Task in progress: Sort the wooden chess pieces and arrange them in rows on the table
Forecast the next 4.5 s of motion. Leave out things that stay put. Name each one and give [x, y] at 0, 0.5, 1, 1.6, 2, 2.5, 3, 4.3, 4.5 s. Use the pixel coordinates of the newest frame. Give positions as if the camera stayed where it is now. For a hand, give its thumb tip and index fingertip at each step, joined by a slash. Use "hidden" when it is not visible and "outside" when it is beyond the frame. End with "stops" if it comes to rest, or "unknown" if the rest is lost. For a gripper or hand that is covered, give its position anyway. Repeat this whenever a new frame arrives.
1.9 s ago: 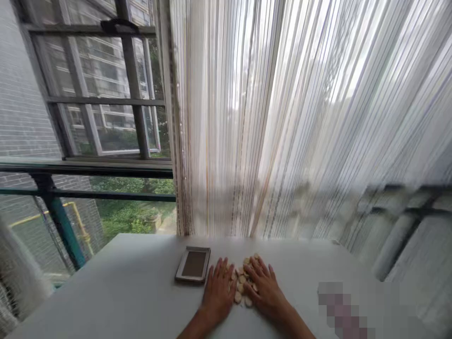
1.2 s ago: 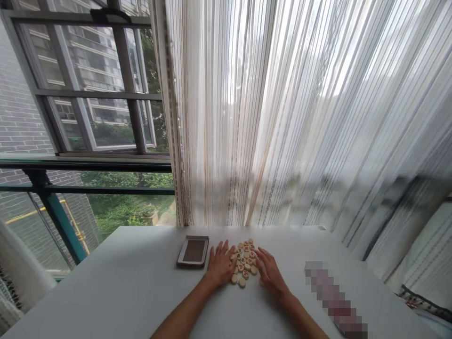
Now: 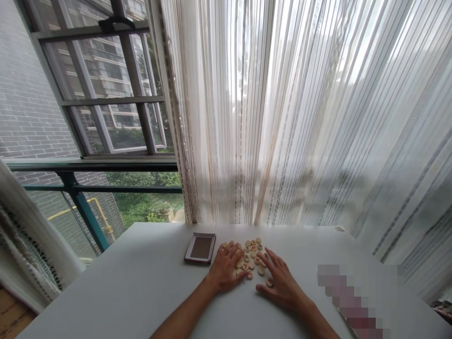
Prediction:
pile of round wooden chess pieces: [248, 259] [246, 258] [246, 254] [246, 253] [244, 250] [244, 250] [243, 251] [251, 250] [252, 249]
left hand: [248, 273]/[246, 251] [248, 274]/[248, 245] [246, 266]/[247, 242] [240, 271]/[242, 255] [235, 267]/[238, 268] [242, 275]/[245, 270] [245, 278]/[247, 269] [253, 264]/[251, 240] [254, 262]/[252, 239]
right hand: [260, 286]/[258, 253] [254, 275]/[248, 243] [253, 267]/[250, 240] [259, 270]/[262, 250] [257, 266]/[259, 271] [256, 271]/[251, 267] [261, 266]/[254, 263] [260, 265]/[259, 237] [259, 257]/[260, 235]

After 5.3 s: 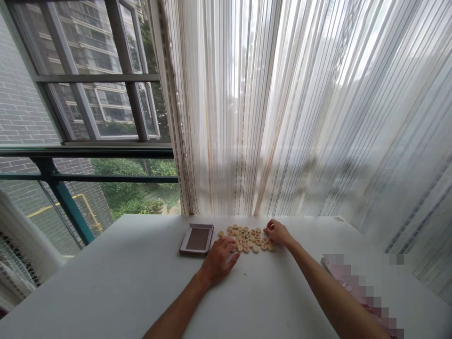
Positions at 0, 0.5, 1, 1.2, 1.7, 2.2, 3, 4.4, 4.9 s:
left hand: [237, 255]/[239, 252] [236, 252]/[237, 255] [235, 253]/[238, 254] [244, 259]/[246, 258] [245, 271]/[245, 264] [245, 271]/[244, 263] [244, 271]/[245, 263] [248, 279]/[248, 270] [246, 275]/[245, 267]
right hand: [265, 226]/[266, 223] [276, 192]/[278, 190] [247, 269]/[245, 260] [244, 264]/[245, 261] [246, 262]/[245, 264] [247, 266]/[245, 263] [247, 267]/[247, 265] [245, 269]/[249, 274] [249, 267]/[247, 268]

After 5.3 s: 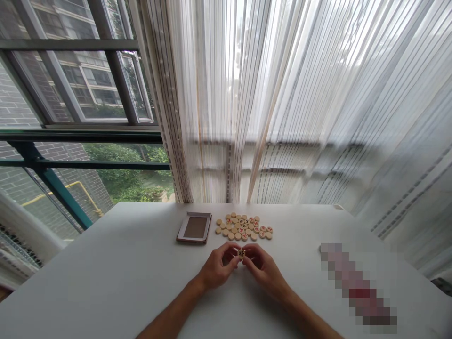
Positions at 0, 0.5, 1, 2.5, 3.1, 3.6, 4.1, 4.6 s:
right hand: [244, 258]/[242, 251] [242, 261]/[241, 254] [242, 263]/[242, 257] [248, 252]/[245, 252] [244, 257]/[242, 253] [241, 268]/[239, 260] [242, 260]/[242, 255] [242, 260]/[245, 260]

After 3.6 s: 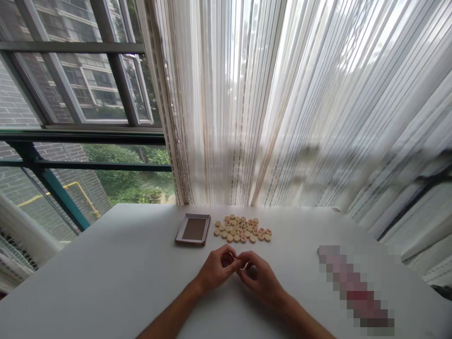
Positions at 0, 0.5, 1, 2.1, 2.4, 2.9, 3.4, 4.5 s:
round wooden chess piece with dark character: [238, 260] [240, 257] [241, 258] [276, 260] [273, 262] [273, 259] [271, 263] [271, 263]
left hand: [242, 264]/[238, 260] [240, 260]/[240, 254] [243, 268]/[243, 259] [241, 267]/[242, 264] [242, 267]/[242, 266] [242, 267]/[242, 267] [241, 266]/[242, 265] [246, 220]/[246, 219]
right hand: [240, 270]/[238, 261] [241, 262]/[241, 256] [241, 262]/[244, 261] [274, 260]/[275, 261] [270, 257]/[274, 259] [274, 267]/[272, 261] [273, 254]/[271, 250] [277, 237]/[272, 236]

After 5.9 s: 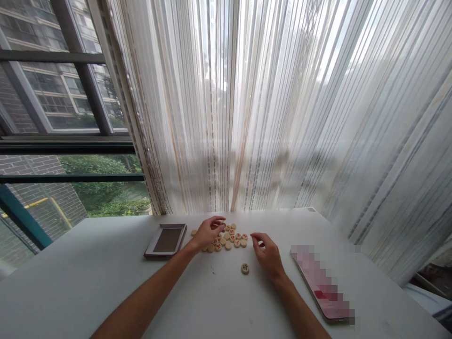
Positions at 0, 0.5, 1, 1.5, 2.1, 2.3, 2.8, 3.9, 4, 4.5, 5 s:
round wooden chess piece with dark character: [222, 229] [225, 257] [227, 259] [226, 259] [227, 268] [230, 267] [234, 270] [231, 260] [232, 260] [232, 259] [230, 257]
left hand: [226, 225]/[226, 221] [226, 254]/[224, 255] [227, 263]/[227, 255] [226, 260]/[226, 256] [231, 267]/[230, 267] [232, 267]/[235, 267] [235, 274]/[236, 264] [232, 267]/[232, 254] stops
right hand: [255, 237]/[250, 237] [229, 267]/[223, 258] [230, 265]/[225, 257] [230, 266]/[226, 258] [246, 259]/[247, 258] [245, 262]/[246, 261] [247, 263]/[247, 262] [234, 260]/[236, 258] [234, 259]/[236, 261] [236, 256]/[236, 258] [233, 264]/[232, 256]

